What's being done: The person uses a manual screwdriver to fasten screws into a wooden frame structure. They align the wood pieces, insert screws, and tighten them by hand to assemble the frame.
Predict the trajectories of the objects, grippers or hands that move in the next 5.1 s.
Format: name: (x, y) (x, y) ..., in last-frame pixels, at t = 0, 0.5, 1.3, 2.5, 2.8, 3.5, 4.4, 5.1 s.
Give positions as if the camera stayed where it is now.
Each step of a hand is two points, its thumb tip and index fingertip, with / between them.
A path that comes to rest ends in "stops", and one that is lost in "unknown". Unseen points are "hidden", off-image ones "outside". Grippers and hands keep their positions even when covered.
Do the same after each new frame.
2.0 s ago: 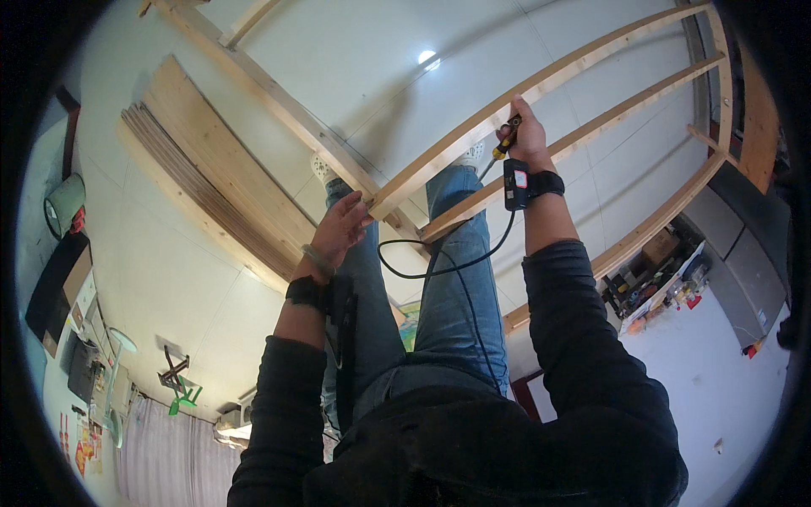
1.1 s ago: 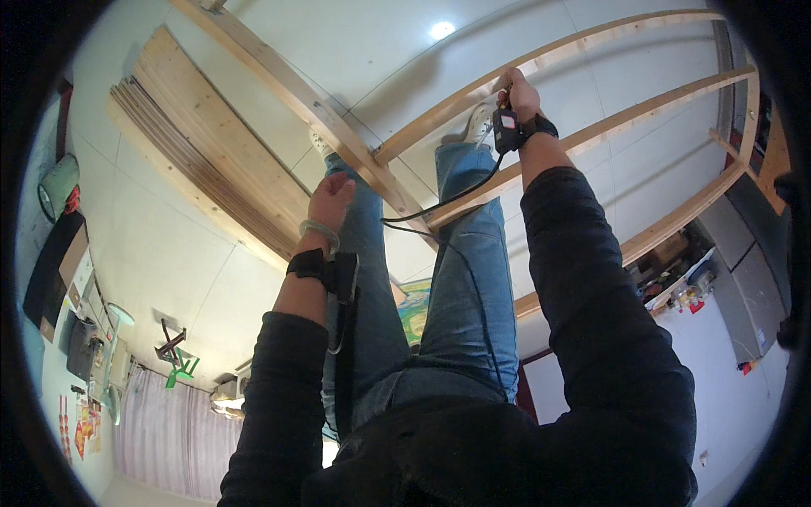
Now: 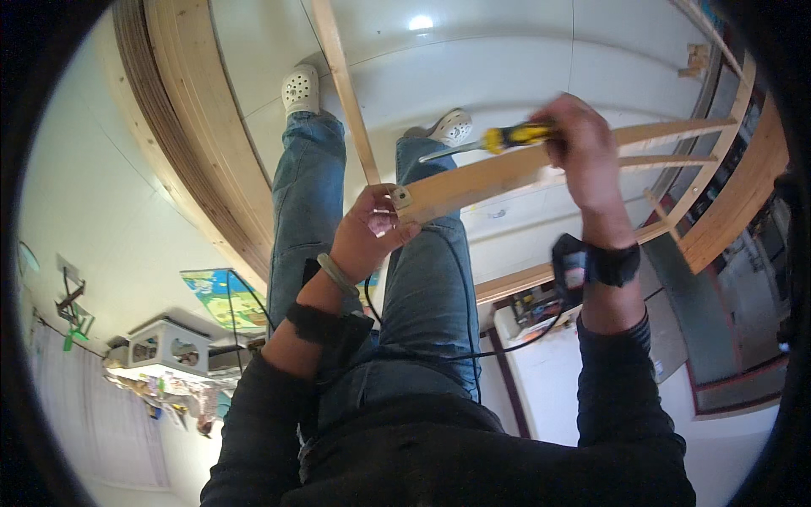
yellow and black screwdriver: (497, 139) (427, 145) (423, 147) (398, 183) (419, 175) (408, 185) (427, 187) (392, 206)
long wooden slat: (539, 162) (532, 171) (523, 180) (529, 185) (536, 180) (530, 192) (527, 194) (523, 206)
small metal bracket: (400, 198) (423, 205) (423, 210) (429, 221) (428, 218) (428, 224) stops
left hand: (414, 228)/(400, 191) (434, 240)/(418, 199) (436, 241)/(419, 204) (439, 244)/(428, 212) (438, 243)/(426, 211) (439, 233)/(428, 220) (439, 236)/(431, 223) (441, 239)/(437, 224)
right hand: (567, 107)/(545, 123) (420, 75)/(442, 102) (399, 88)/(444, 101) (405, 158)/(402, 137) (414, 150)/(439, 129) (400, 156)/(418, 147) (445, 167)/(453, 148) (388, 205)/(389, 175)

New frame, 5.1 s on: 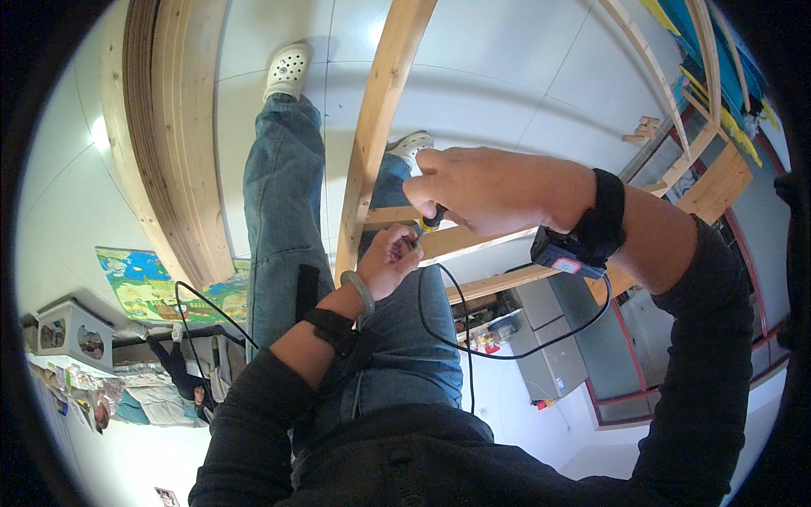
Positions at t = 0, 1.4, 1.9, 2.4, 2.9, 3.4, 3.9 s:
yellow and black screwdriver: (430, 221) (437, 198) (432, 206) (424, 206) (431, 200) (441, 195) (475, 162)
long wooden slat: (501, 236) (498, 230) (502, 228) (506, 231) (502, 228) (511, 216) (507, 210)
small metal bracket: (411, 242) (407, 238) (407, 237) (405, 234) (405, 234) (406, 229) (400, 228)
left hand: (421, 253)/(416, 238) (418, 247)/(411, 237) (419, 249)/(413, 235) (417, 248)/(412, 234) (416, 242)/(413, 231) (416, 238)/(412, 225) (407, 235)/(402, 217)
right hand: (427, 219)/(430, 190) (447, 200)/(454, 175) (436, 200)/(435, 167) (419, 212)/(424, 176) (435, 201)/(440, 181) (462, 197)/(445, 176) (469, 117)/(464, 115)

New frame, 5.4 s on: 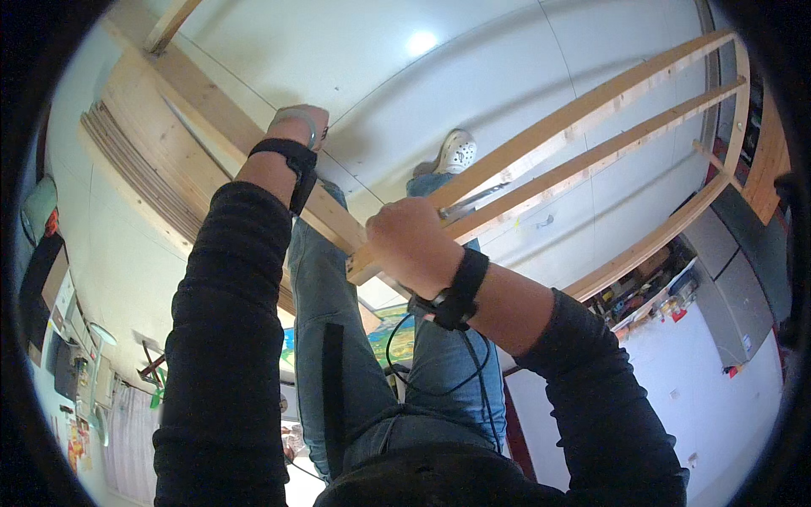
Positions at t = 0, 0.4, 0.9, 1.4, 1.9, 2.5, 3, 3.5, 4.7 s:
yellow and black screwdriver: (446, 212) (436, 215) (415, 157) hidden hidden (396, 140) (364, 233) (461, 310) (377, 325)
long wooden slat: (558, 127) (542, 139) (508, 105) (487, 68) (477, 56) (447, 53) stops
left hand: (311, 145)/(314, 132) (334, 143)/(336, 131) (251, 223)/(243, 212) (305, 220)/(295, 208) (340, 223)/(311, 218) (345, 222)/(302, 200) (292, 275)/(297, 269) (346, 207)/(356, 198) (176, 171)/(179, 149)
right hand: (388, 248)/(392, 244) (382, 249)/(390, 246) (366, 193)/(369, 191) (361, 151)/(359, 139) (359, 111)/(364, 110) (381, 88)/(382, 90) (420, 176)/(418, 175) (518, 297)/(513, 298) (400, 333)/(385, 328)

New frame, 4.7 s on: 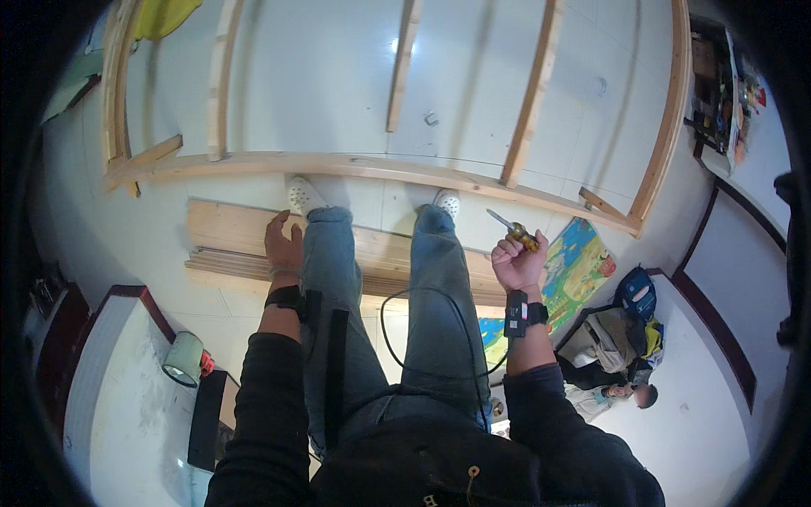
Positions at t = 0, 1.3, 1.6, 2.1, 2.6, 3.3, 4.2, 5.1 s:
yellow and black screwdriver: (517, 232) (264, 143) (245, 137) (242, 130) (240, 128) (246, 127) (246, 128) (221, 128)
left hand: (294, 227)/(286, 212) (223, 213)/(220, 203) (244, 195)/(242, 192) (268, 187)/(272, 193) (259, 173)/(266, 187) (261, 174)/(266, 186) (261, 173)/(264, 186) (237, 150)/(261, 143)
right hand: (540, 229)/(524, 229) (269, 133)/(280, 135) (249, 121)/(264, 123) (239, 106)/(259, 110) (234, 101)/(257, 107) (240, 105)/(260, 99) (240, 104)/(256, 101) (220, 125)/(220, 114)

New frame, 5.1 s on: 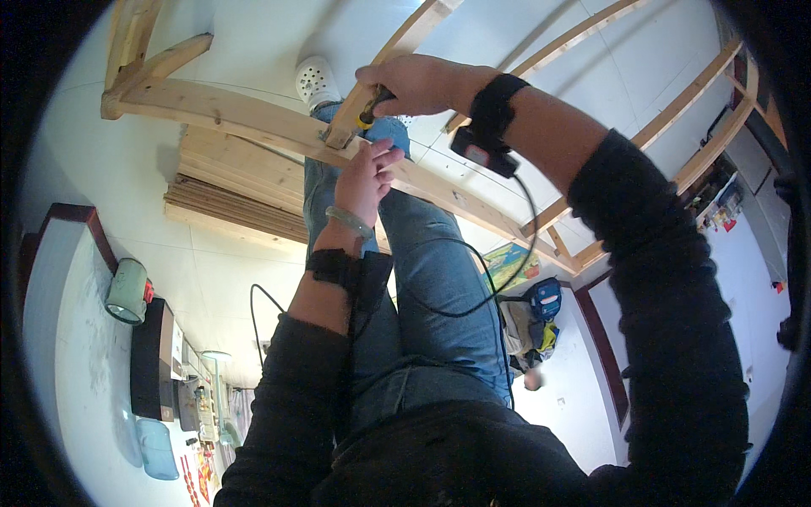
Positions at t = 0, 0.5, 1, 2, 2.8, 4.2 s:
yellow and black screwdriver: (369, 114) (385, 116) (391, 109) (397, 120) (387, 107) (383, 118)
left hand: (365, 142)/(389, 143) (368, 102)/(385, 107) (381, 104)/(394, 103) (380, 104)/(400, 106) (372, 100)/(392, 99) (379, 117)/(392, 110)
right hand: (373, 112)/(369, 89) (378, 108)/(417, 106) (403, 98)/(418, 90) (410, 120)/(414, 107) (394, 98)/(426, 112) (396, 94)/(414, 84)

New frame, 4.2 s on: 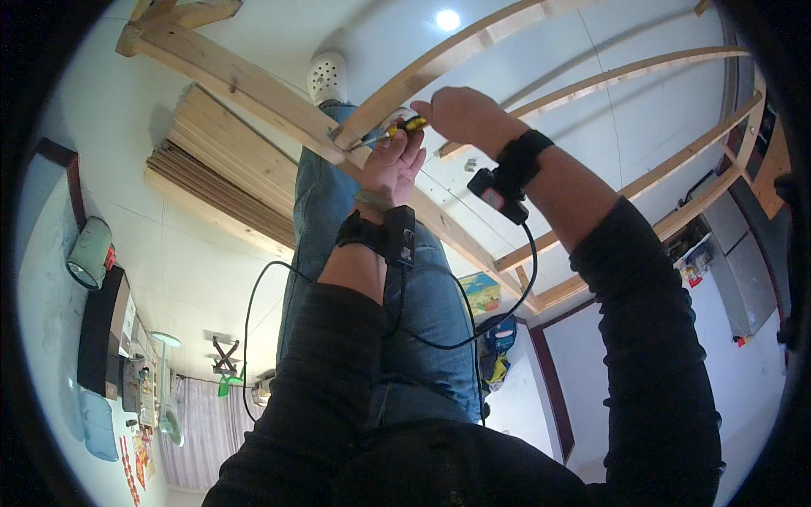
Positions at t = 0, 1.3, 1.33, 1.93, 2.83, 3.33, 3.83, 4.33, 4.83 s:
yellow and black screwdriver: (395, 129) (401, 123) (403, 119) (400, 131) (406, 139) (455, 174) (425, 168) (437, 175) (524, 202)
left hand: (392, 128)/(406, 123) (387, 119)/(397, 116) (387, 119)/(394, 116) (392, 125)/(398, 124) (386, 131)/(387, 127) (410, 167)/(413, 169) (346, 161)/(366, 173) (415, 201)/(407, 225) (442, 206)/(437, 202)
right hand: (416, 109)/(433, 103) (414, 118)/(413, 96) (411, 118)/(410, 92) (425, 115)/(441, 119) (431, 141)/(440, 131) (483, 174)/(479, 176) (444, 173)/(443, 162) (463, 145)/(457, 160) (541, 217)/(532, 223)

